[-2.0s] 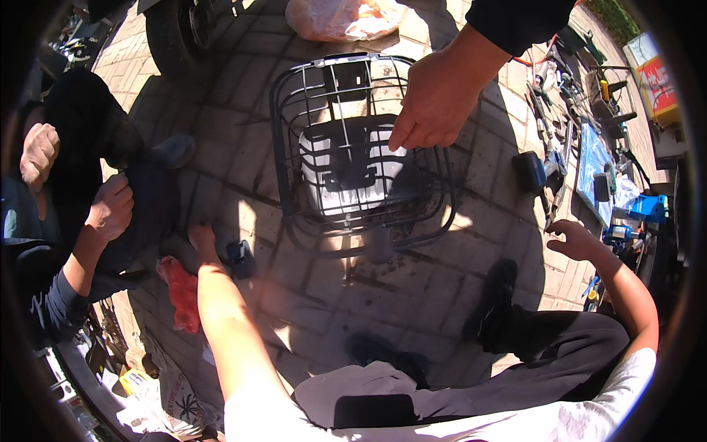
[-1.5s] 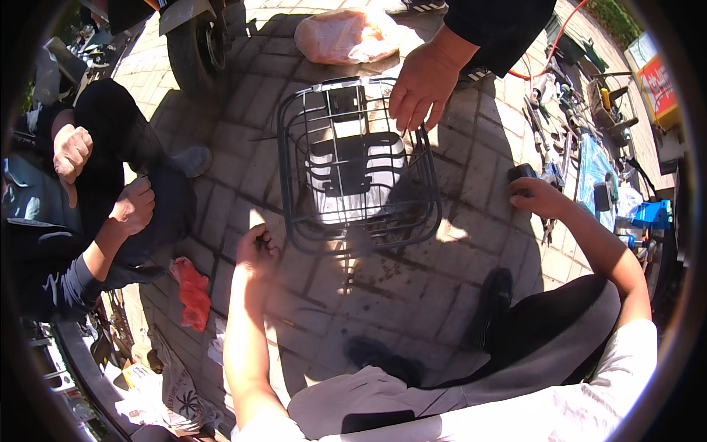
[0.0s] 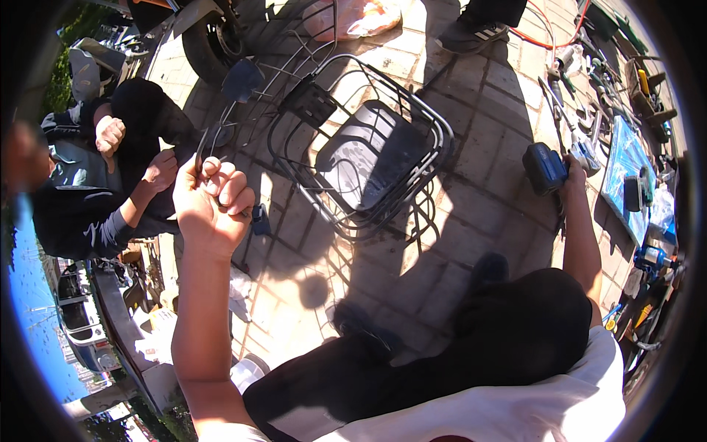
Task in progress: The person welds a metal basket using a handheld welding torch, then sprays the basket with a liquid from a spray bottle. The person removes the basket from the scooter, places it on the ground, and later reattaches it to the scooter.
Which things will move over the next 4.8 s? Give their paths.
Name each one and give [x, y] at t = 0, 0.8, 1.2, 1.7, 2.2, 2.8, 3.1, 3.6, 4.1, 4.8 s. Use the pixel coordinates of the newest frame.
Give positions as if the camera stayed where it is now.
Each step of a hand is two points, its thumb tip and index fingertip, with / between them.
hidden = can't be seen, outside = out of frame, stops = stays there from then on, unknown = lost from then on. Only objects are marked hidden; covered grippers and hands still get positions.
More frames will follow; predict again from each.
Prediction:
black wire basket with lid: [353, 144] [334, 126] [341, 127] [365, 147] [371, 141] [113, 153] hidden hidden hidden hidden
blue cordless impact wrench: [561, 164] [547, 202] [559, 195] [561, 197] [570, 186] hidden hidden hidden hidden hidden
left hand: [201, 157]/[208, 177] [263, 124]/[243, 104] [306, 144]/[293, 136] [380, 243]/[358, 220] [295, 170]/[273, 162] [102, 90]/[105, 89] unknown
right hand: [563, 154]/[563, 158] [532, 219]/[526, 190] [545, 210]/[538, 182] [540, 211]/[536, 186] [550, 197]/[547, 175] unknown

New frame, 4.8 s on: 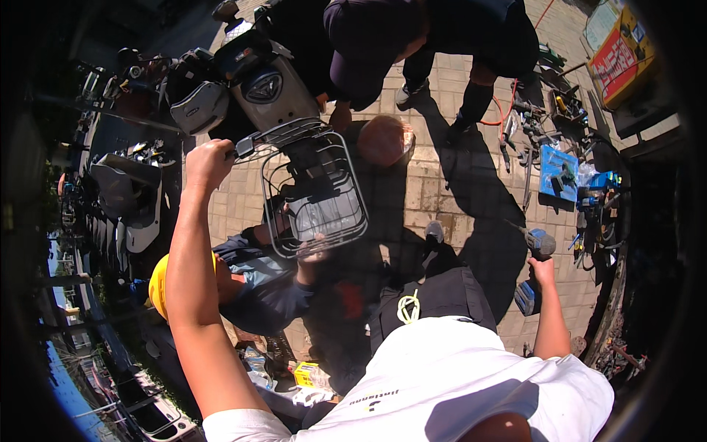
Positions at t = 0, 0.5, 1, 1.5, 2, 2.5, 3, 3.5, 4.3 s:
black wire basket with lid: [313, 190] [311, 175] [299, 161] [300, 157] [297, 153] [300, 154] [294, 154] [292, 159] [302, 154]
blue cordless impact wrench: [538, 252] [531, 224] [528, 232] [525, 235] [522, 231] [522, 232] [521, 233] [523, 225] [522, 226]
left hand: [229, 155]/[229, 151] [221, 137]/[222, 134] [216, 114]/[215, 113] [223, 108]/[225, 106] [220, 110]/[221, 109] [229, 111]/[230, 109] [220, 114]/[222, 112] [214, 126]/[216, 122] [236, 122]/[238, 117]
right hand: [528, 259]/[531, 261] [522, 233]/[526, 230] [518, 240]/[523, 240] [517, 247]/[521, 244] [519, 244]/[521, 245] [511, 241]/[513, 241] [512, 244]/[517, 243] [514, 234]/[517, 229] [514, 237]/[518, 240]

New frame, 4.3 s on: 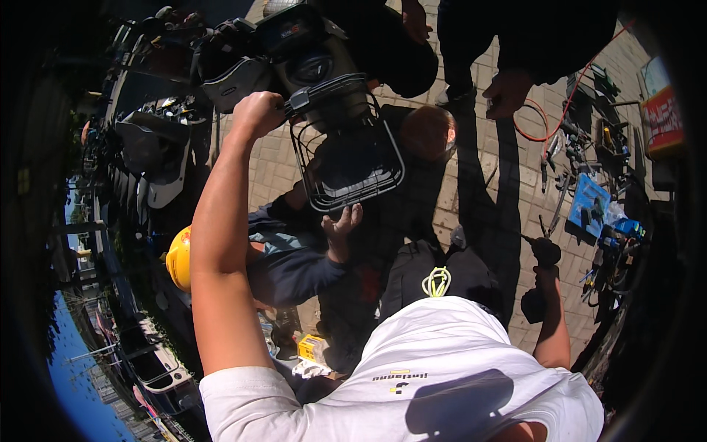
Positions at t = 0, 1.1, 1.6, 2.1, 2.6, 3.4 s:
black wire basket with lid: [346, 149] [361, 162] [355, 159] [351, 140] stops
blue cordless impact wrench: [545, 260] [547, 261] [545, 258] [542, 259] [532, 266] [519, 281]
small metal bolt: hidden hidden hidden [355, 214] [379, 207] [387, 201]
left hand: [279, 112]/[281, 105] [297, 134]/[296, 132] [287, 126]/[282, 122] [345, 204]/[351, 202] [369, 198]/[379, 198] [386, 204]/[390, 198]
right hand: [535, 269]/[538, 273] [537, 273]/[541, 276] [535, 268]/[540, 271] [532, 278]/[538, 261] [517, 281]/[517, 265] [514, 282]/[512, 271]

